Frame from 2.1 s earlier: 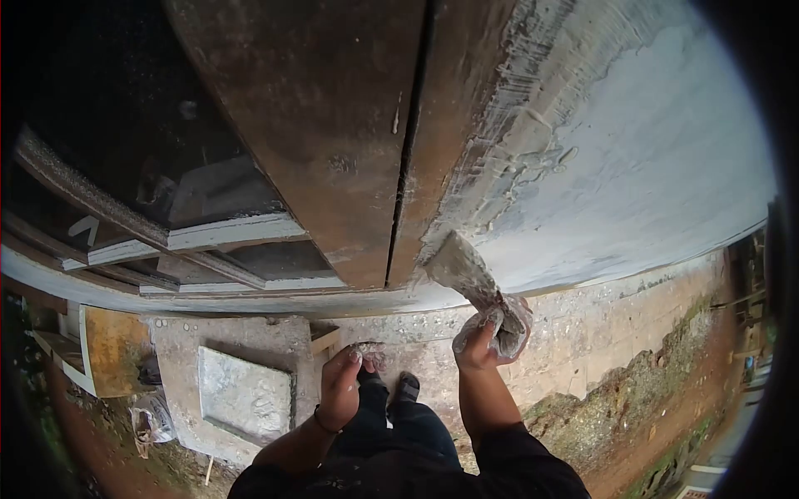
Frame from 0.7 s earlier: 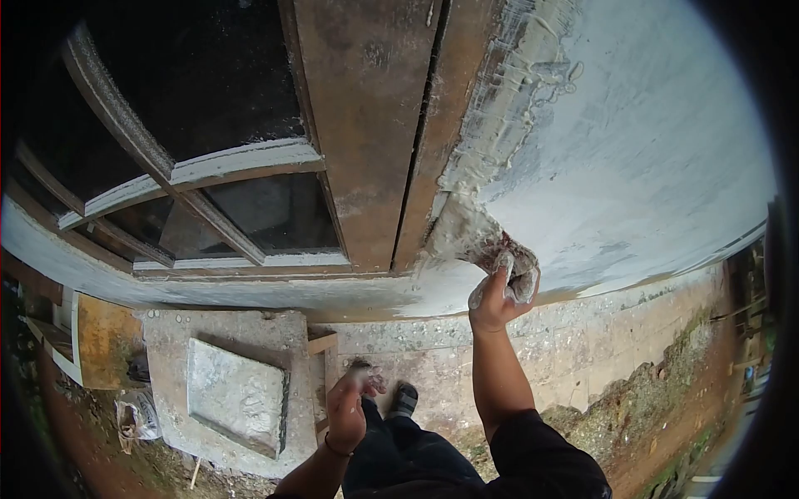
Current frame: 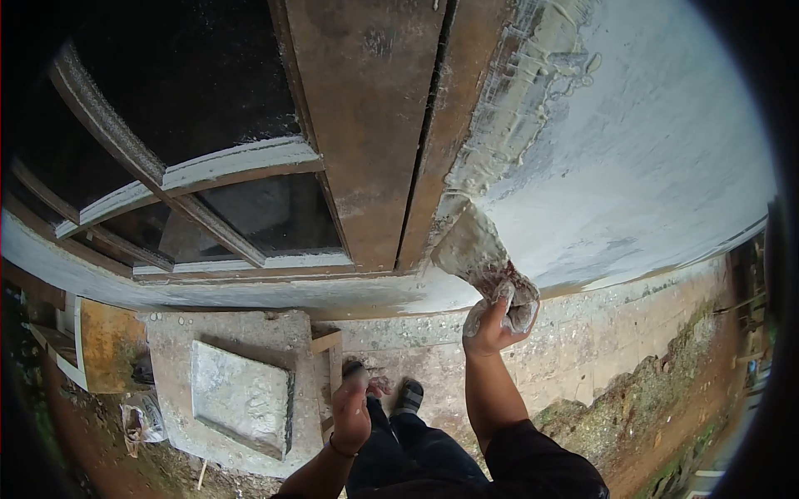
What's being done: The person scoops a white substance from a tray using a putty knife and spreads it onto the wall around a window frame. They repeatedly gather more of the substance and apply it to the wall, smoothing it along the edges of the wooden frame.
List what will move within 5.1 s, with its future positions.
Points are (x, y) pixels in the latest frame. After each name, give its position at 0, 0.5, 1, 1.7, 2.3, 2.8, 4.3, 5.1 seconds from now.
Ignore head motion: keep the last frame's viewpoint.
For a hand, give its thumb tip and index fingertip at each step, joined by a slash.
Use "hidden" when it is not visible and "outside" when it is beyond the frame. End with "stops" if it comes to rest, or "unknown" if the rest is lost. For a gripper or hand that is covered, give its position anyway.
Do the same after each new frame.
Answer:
plaster-coated putty knife with red handle: (482, 263) (474, 271) (471, 275) (469, 261) (470, 266) (469, 272) (460, 273) (450, 274)
left hand: (357, 383)/(378, 377) (354, 384)/(376, 377) (359, 385)/(380, 379) (368, 383)/(387, 378) (380, 376)/(399, 379) (379, 368)/(397, 363) (380, 374)/(396, 369) (379, 381)/(392, 375)
right hand: (496, 295)/(519, 283) (486, 301)/(502, 290) (484, 307)/(505, 299) (483, 289)/(498, 279) (487, 290)/(501, 280) (486, 296)/(499, 287) (476, 291)/(486, 282) (464, 293)/(477, 281)

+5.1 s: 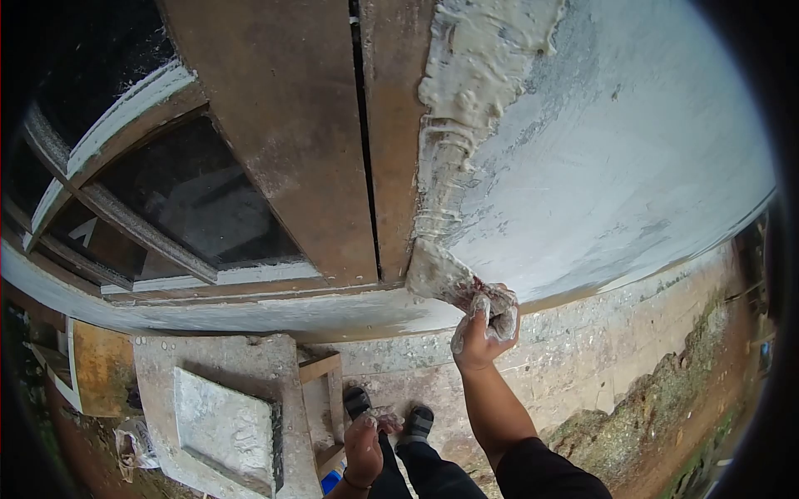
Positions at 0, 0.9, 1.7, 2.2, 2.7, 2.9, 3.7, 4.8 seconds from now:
plaster-coated putty knife with red handle: (453, 282) (464, 294) (449, 282) (444, 287) (457, 327) (447, 289) (454, 296) (449, 285)
left hand: (370, 422)/(387, 413) (365, 419)/(382, 408) (367, 421)/(384, 425) (363, 426)/(380, 422) (334, 442)/(352, 434) (329, 440)/(347, 436) (374, 443)/(390, 442) (347, 432)/(370, 420)
right hand: (473, 306)/(490, 289) (485, 319)/(503, 302) (470, 306)/(481, 289) (468, 312)/(478, 295) (483, 344)/(492, 330) (472, 312)/(483, 295) (473, 323)/(489, 306) (474, 304)/(485, 290)

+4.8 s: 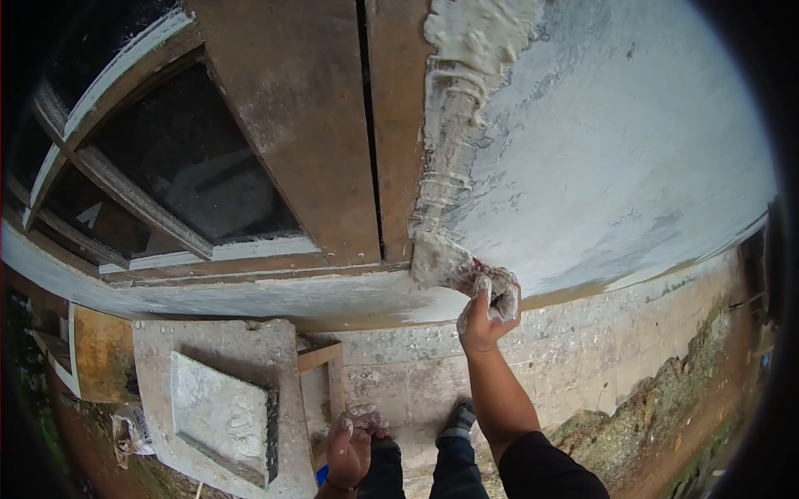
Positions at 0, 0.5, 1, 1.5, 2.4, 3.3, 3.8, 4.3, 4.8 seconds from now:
plaster-coated putty knife with red handle: (456, 268) (461, 265) (473, 279) (558, 378) (484, 293) (472, 258) (474, 260) (473, 248) (494, 245)
left hand: (342, 422)/(367, 409) (333, 423)/(357, 409) (325, 438)/(351, 425) outside (376, 497)/(391, 493) (346, 465)/(369, 456) (361, 466)/(378, 455) (360, 474)/(377, 463) (354, 483)/(373, 472)
right hand: (481, 289)/(493, 274) (485, 282)/(502, 267) (499, 295)/(505, 281) (591, 380)/(588, 364) (502, 322)/(514, 306) (499, 301)/(529, 274) (496, 300)/(524, 280) (491, 292)/(523, 269) (517, 282)/(538, 261)

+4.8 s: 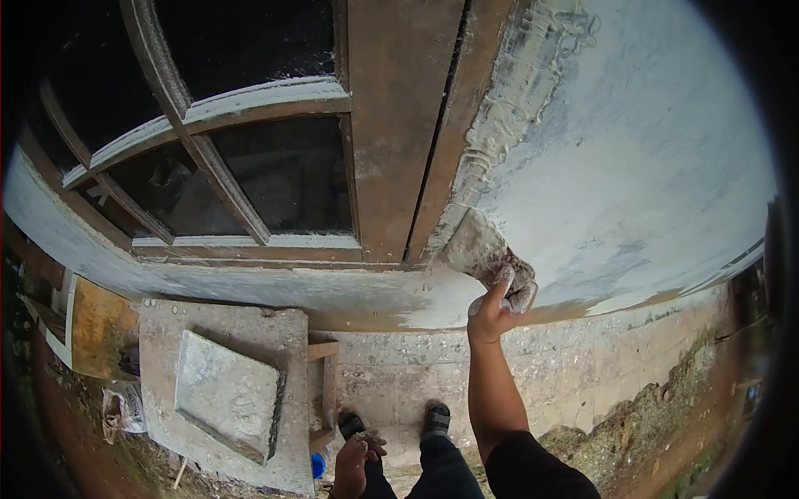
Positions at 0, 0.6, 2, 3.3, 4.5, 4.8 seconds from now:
plaster-coated putty knife with red handle: (486, 254) (301, 405) (230, 423) (243, 429) (235, 416) (251, 415)
left hand: (363, 442)/(378, 435) (249, 466)/(261, 466) (244, 475)/(250, 471) (251, 478)/(255, 472) (246, 448)/(252, 443) (252, 438)/(263, 436)
right hand: (499, 280)/(515, 268) (323, 403)/(315, 393) (235, 419)/(229, 422) (247, 425)/(241, 426) (236, 412)/(236, 404) (261, 422)/(262, 411)

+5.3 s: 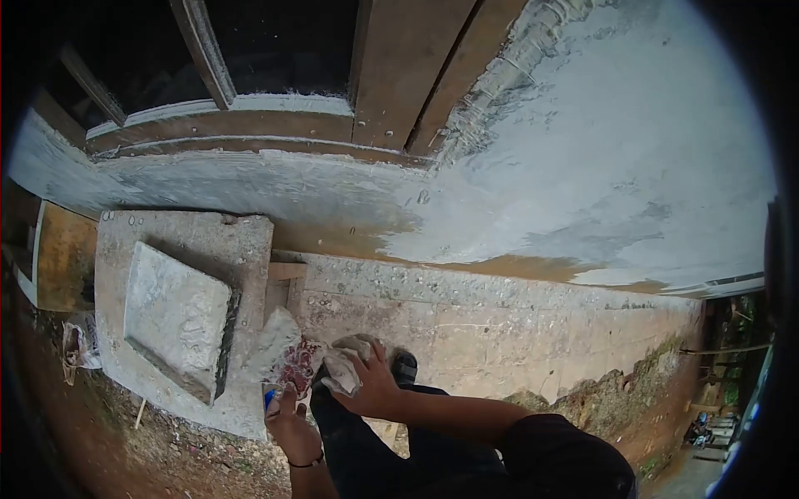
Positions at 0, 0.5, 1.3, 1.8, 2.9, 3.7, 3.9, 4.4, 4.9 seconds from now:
plaster-coated putty knife with red handle: (288, 357) (408, 300) (471, 177) (473, 181) (466, 196) (463, 191) stops
left hand: (289, 389)/(289, 392) (419, 325)/(419, 343) (361, 354)/(377, 358) (359, 364)/(375, 362) (356, 366)/(374, 365) (360, 369)/(379, 366) (359, 371)/(378, 367) (362, 374)/(380, 372) (361, 377)/(379, 375)
right hand: (341, 371)/(338, 345) (431, 326)/(421, 314) (491, 196)/(497, 181) (494, 201)/(494, 192) (488, 221)/(493, 209) (483, 215)/(490, 202) (476, 209)/(481, 198) stops

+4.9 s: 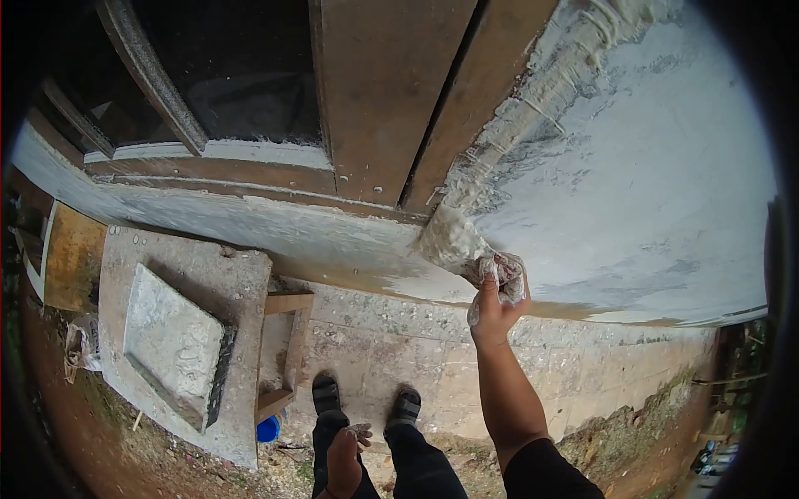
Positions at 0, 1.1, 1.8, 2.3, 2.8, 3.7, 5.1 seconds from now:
plaster-coated putty knife with red handle: (463, 249) (457, 258) (471, 241) (473, 295) (459, 299) (387, 270) (414, 271)
left hand: (348, 433)/(367, 432) (339, 432)/(360, 429) (345, 427)/(366, 426) (335, 430)/(355, 429) (339, 426)/(357, 427) (282, 412)/(301, 422) (290, 423)/(309, 428)
right hand: (485, 270)/(492, 258) (483, 284)/(489, 272) (489, 275)/(504, 259) (494, 323)/(509, 307) (462, 323)/(475, 314) (364, 296)/(377, 296) (392, 295)/(411, 299)

